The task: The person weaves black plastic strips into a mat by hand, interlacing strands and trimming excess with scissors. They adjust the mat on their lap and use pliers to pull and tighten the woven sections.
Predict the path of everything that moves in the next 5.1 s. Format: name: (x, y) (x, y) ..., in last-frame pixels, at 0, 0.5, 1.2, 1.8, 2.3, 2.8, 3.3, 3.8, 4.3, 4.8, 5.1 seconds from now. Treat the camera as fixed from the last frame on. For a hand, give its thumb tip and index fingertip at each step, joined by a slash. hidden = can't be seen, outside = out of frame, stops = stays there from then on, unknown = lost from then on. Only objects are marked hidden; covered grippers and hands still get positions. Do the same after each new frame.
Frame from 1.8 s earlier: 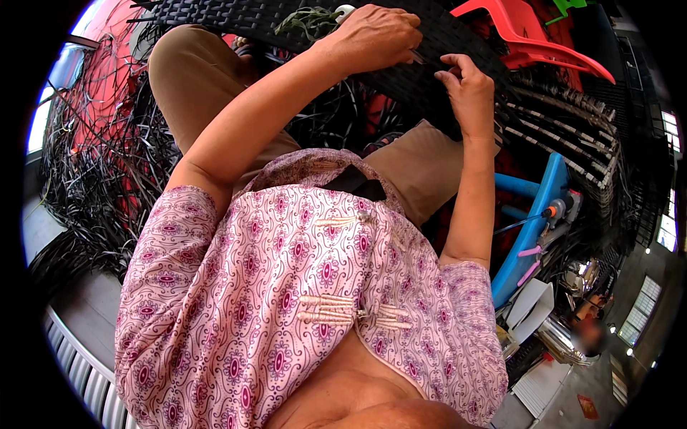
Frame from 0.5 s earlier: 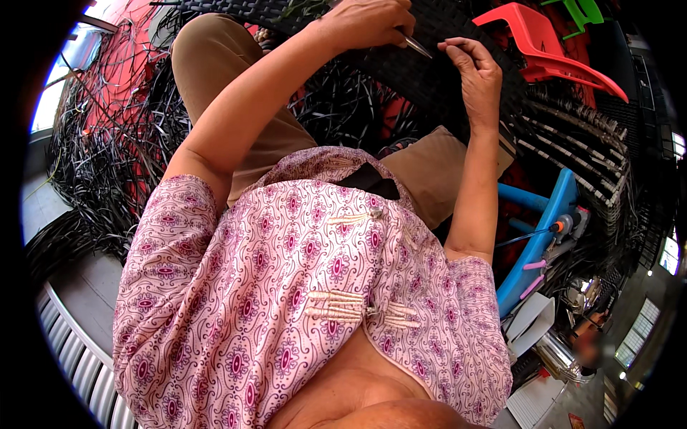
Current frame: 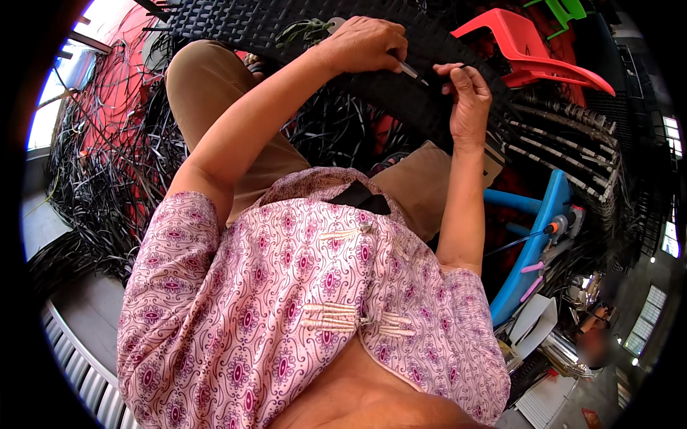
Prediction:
black woven mat: (327, 27) (322, 37) (319, 34) (315, 30) (350, 27) (338, 32) (344, 43) (334, 40) stops
metal weaving tool with green string: (381, 51) (379, 55) (372, 54) (362, 50) (377, 51) (374, 61) (391, 77) (408, 95) (425, 114) (394, 174) (334, 81)
long black plastic strip: (442, 77) (440, 85) (418, 79) (417, 74) (343, 40) (277, 20) (226, 13) hidden (513, 143) (408, 68) (406, 80)
left hand: (396, 67)/(396, 57) (396, 69)/(396, 57) (398, 69)/(398, 57) (388, 66)/(386, 53) (393, 65)/(372, 55) (398, 76)/(382, 69) (182, 10)/(172, 15) unknown
right hand: (454, 68)/(448, 68) (448, 88)/(444, 81) (424, 81)/(429, 80) (426, 82)/(425, 66) (404, 81)/(411, 69) (399, 107)/(436, 91) (415, 97)/(456, 84) (160, 26)/outside (630, 178)/(632, 149) (413, 65)/(409, 63) (414, 83)/(408, 77)

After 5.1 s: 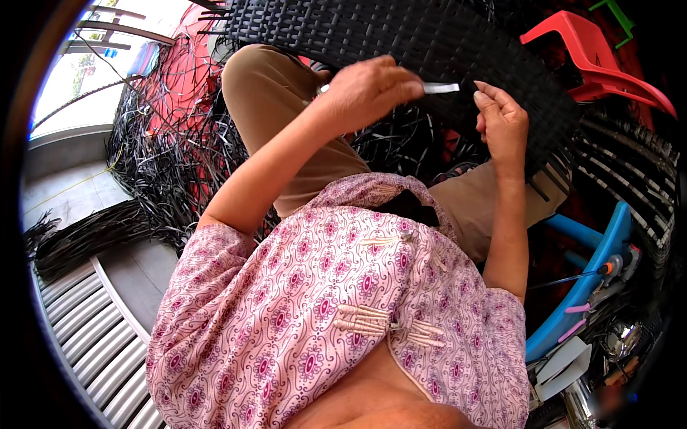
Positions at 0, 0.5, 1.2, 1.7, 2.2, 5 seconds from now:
black woven mat: (397, 43) (418, 56) (411, 52) (397, 49) (404, 48) (417, 56)
metal weaving tool with green string: (392, 89) (384, 41) (406, 42) (406, 47) (374, 35) (357, 19)
long black plastic strip: (470, 90) (480, 90) (475, 84) (470, 84) (447, 67) (523, 126)
left hand: (415, 92)/(413, 80) (416, 59)/(420, 44) (429, 60)/(427, 46) (439, 68)/(437, 51) (412, 57)/(403, 40) (382, 34)/(373, 28)
right hand: (478, 94)/(473, 86) (487, 94)/(481, 88) (488, 85)/(476, 88) (481, 94)/(486, 110) (453, 70)/(467, 83) (597, 178)/(591, 164)

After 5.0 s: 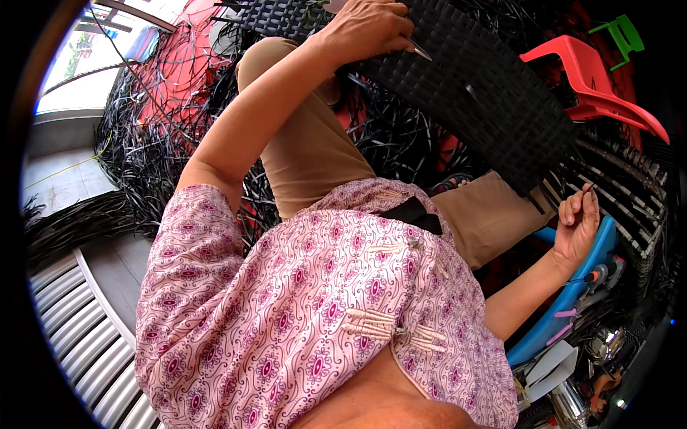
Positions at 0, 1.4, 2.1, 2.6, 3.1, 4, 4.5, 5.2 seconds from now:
black woven mat: (435, 70) (425, 51) (433, 50) (434, 54) (423, 65) (409, 53) (443, 60) (488, 59)
metal weaving tool with green string: (386, 27) (391, 42) (392, 41) (387, 36) (410, 37) hidden hidden hidden
long black plastic strip: (526, 145) (461, 82) (453, 85) (438, 79) (450, 72) (457, 65) (395, 30) (319, 2)
left hand: (407, 45)/(398, 38) (444, 118)/(447, 78) (405, 65)/(422, 47) (386, 35)/(384, 24) (417, 48)/(404, 41) outside outside outside
right hand: (590, 195)/(586, 183) (479, 87)/(483, 85) (463, 77)/(466, 77) (444, 67)/(449, 65) (440, 80)/(455, 65) (461, 63)/(475, 40) (557, 139)/(564, 156) (612, 136)/(600, 131)

